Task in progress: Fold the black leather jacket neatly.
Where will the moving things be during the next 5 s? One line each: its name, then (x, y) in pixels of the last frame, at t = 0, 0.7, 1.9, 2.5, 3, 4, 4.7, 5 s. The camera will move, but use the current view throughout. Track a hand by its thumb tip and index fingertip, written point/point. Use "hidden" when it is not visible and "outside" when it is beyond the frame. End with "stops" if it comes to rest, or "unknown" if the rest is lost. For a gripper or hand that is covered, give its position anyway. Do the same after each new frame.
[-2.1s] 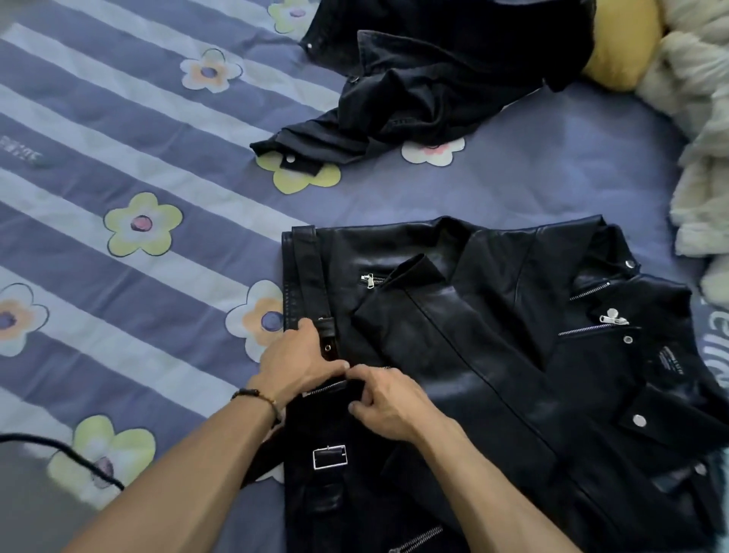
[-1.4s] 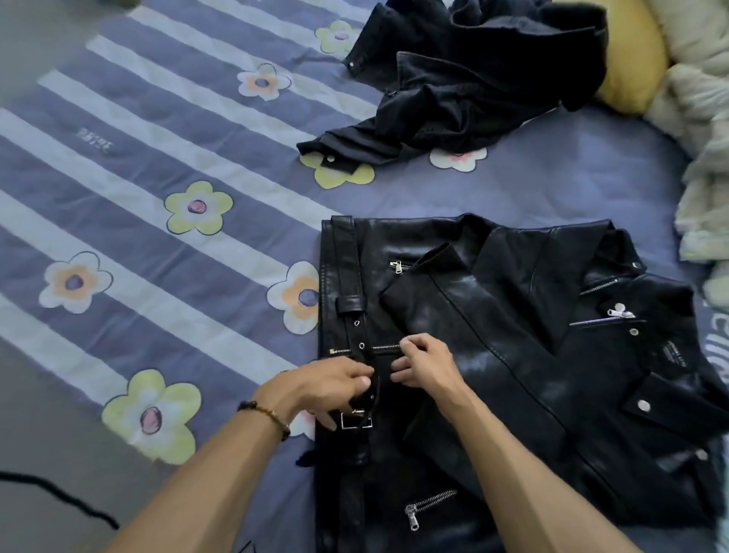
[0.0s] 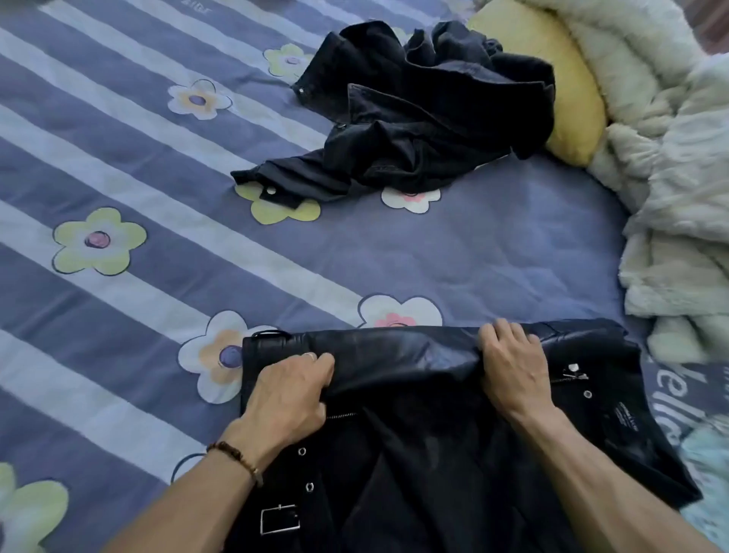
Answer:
black leather jacket: (444, 439) (445, 438) (422, 467) (431, 471) (455, 438) (438, 408) (408, 439) (369, 432)
left hand: (320, 397)/(324, 380) (392, 377)/(376, 326) (326, 379)/(309, 336) outside (369, 449)/(384, 419) (456, 455)/(441, 398) (308, 373)/(352, 361) (222, 438)/(262, 403)
right hand: (504, 364)/(492, 352) (409, 351)/(412, 317) (386, 352)/(407, 313) outside/(500, 547) (522, 466)/(509, 435) (511, 453)/(562, 450) (336, 486)/(346, 471) (221, 547)/(271, 526)

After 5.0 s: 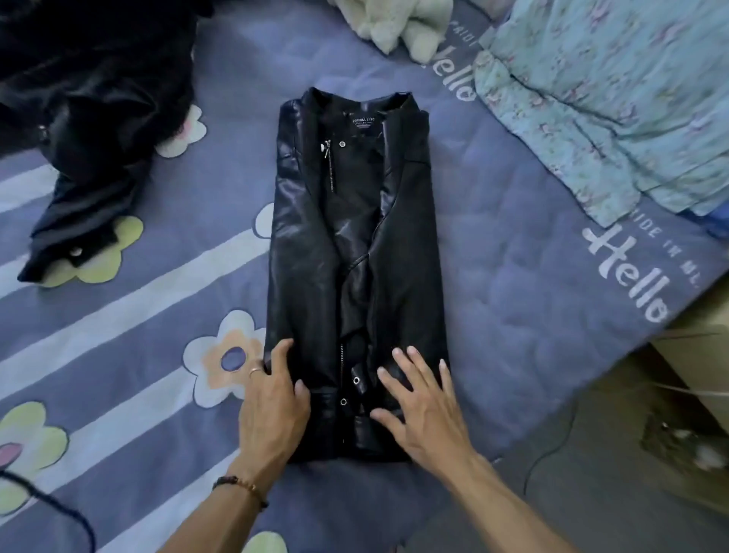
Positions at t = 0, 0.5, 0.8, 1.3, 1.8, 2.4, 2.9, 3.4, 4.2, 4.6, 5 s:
black leather jacket: (358, 274) (353, 275) (355, 273) (353, 257) (356, 252) (447, 374) (446, 368) (442, 348) (407, 298) (405, 293) (391, 283)
left hand: (297, 388)/(289, 345) (300, 487)/(301, 413) (284, 434)/(300, 421) (291, 339)/(276, 308) (299, 320)/(292, 308) (405, 379)/(463, 321) (398, 378)/(464, 323) (393, 388)/(425, 331) (316, 300)/(318, 307) (290, 290)/(305, 306) (334, 260)/(308, 238)
right hand: (371, 415)/(379, 379) (382, 475)/(376, 411) (409, 448)/(386, 399) (413, 348)/(407, 328) (369, 354)/(356, 323) (581, 515)/(532, 452) (558, 484)/(526, 442) (574, 429)/(525, 399) (395, 226)/(401, 191) (421, 219)/(427, 217) (395, 185)/(417, 186)

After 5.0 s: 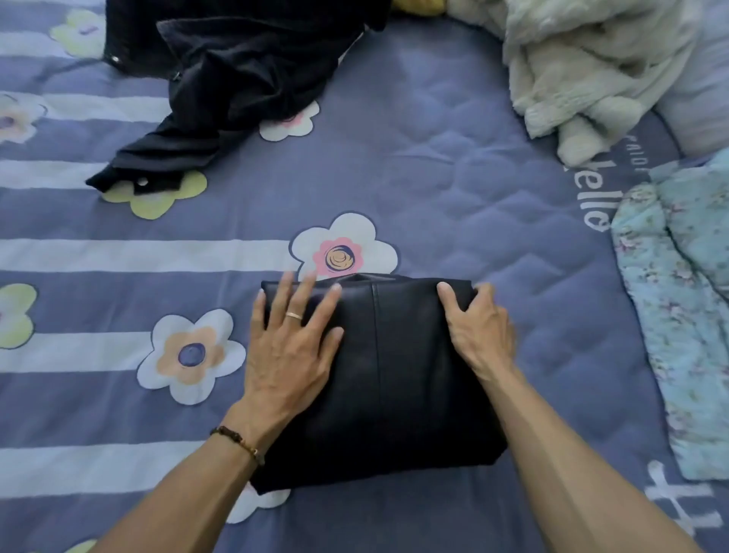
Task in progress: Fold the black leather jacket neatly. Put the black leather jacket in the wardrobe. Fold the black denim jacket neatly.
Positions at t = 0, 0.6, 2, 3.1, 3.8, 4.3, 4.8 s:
left hand: (330, 326)/(322, 287) (335, 340)/(313, 289) unknown
right hand: (445, 283)/(474, 293) (411, 355)/(419, 297) unknown

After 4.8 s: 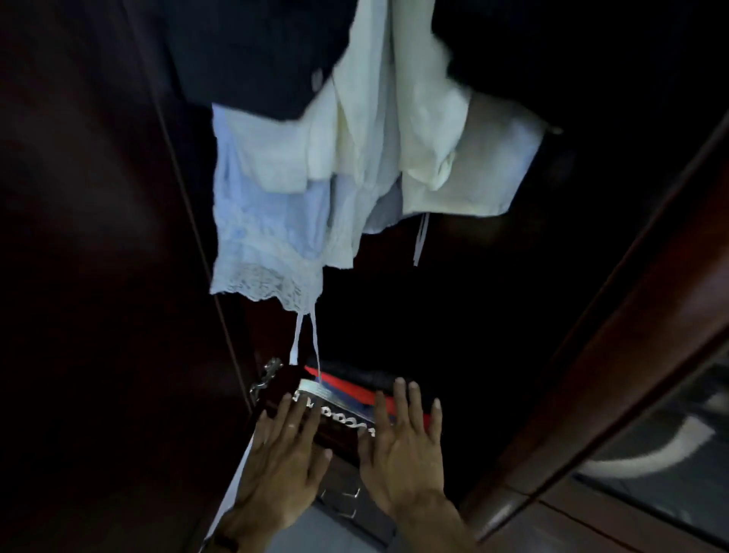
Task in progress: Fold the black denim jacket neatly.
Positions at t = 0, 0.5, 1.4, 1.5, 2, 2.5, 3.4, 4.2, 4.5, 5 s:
left hand: (322, 443)/(305, 414) outside unknown
right hand: (365, 441)/(383, 424) outside unknown

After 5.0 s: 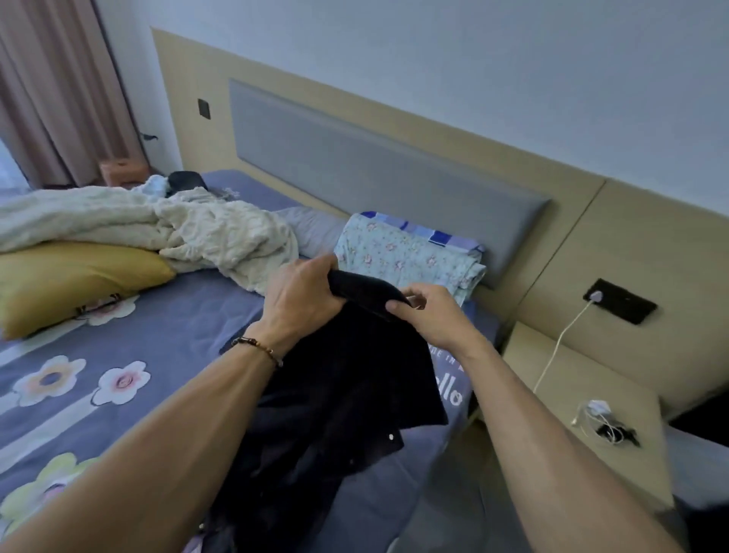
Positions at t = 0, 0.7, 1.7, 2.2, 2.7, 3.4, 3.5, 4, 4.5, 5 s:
black denim jacket: (330, 405) (278, 354) (369, 350) (426, 453) (413, 542) (261, 422) (264, 422) (280, 411) (302, 352) (297, 357)
left hand: (340, 288)/(326, 286) (244, 322)/(235, 308) (285, 215)/(272, 201) (318, 265)/(306, 260) (260, 370)/(253, 372) (252, 420)/(245, 414) (262, 432)/(256, 424) (292, 403)/(287, 404) (327, 324)/(330, 321) (320, 340)/(319, 318)
right hand: (389, 305)/(393, 305) (360, 230)/(353, 236) (528, 192)/(520, 197) (591, 276)/(561, 259) (455, 333)/(454, 325) (298, 404)/(308, 411) (293, 415)/(302, 423) (309, 398)/(310, 405) (374, 324)/(375, 328) (335, 332)/(340, 317)

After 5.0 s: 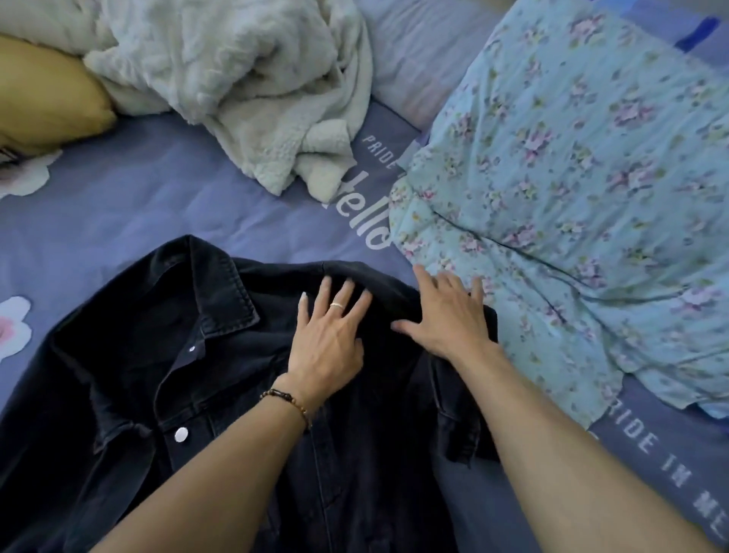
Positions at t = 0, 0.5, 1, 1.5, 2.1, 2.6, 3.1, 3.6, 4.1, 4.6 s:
black denim jacket: (256, 433) (260, 446) (243, 450) (184, 486) (84, 516) outside (73, 481) (101, 537) outside outside
left hand: (356, 336)/(367, 283) (289, 319)/(271, 287) (51, 486)/outside outside outside outside outside outside outside outside
right hand: (398, 318)/(419, 280) (344, 283)/(354, 254) (101, 425)/(148, 386) (133, 377)/(137, 336) outside/(3, 377) outside (64, 333)/(98, 322) (13, 506)/(113, 460) outside outside

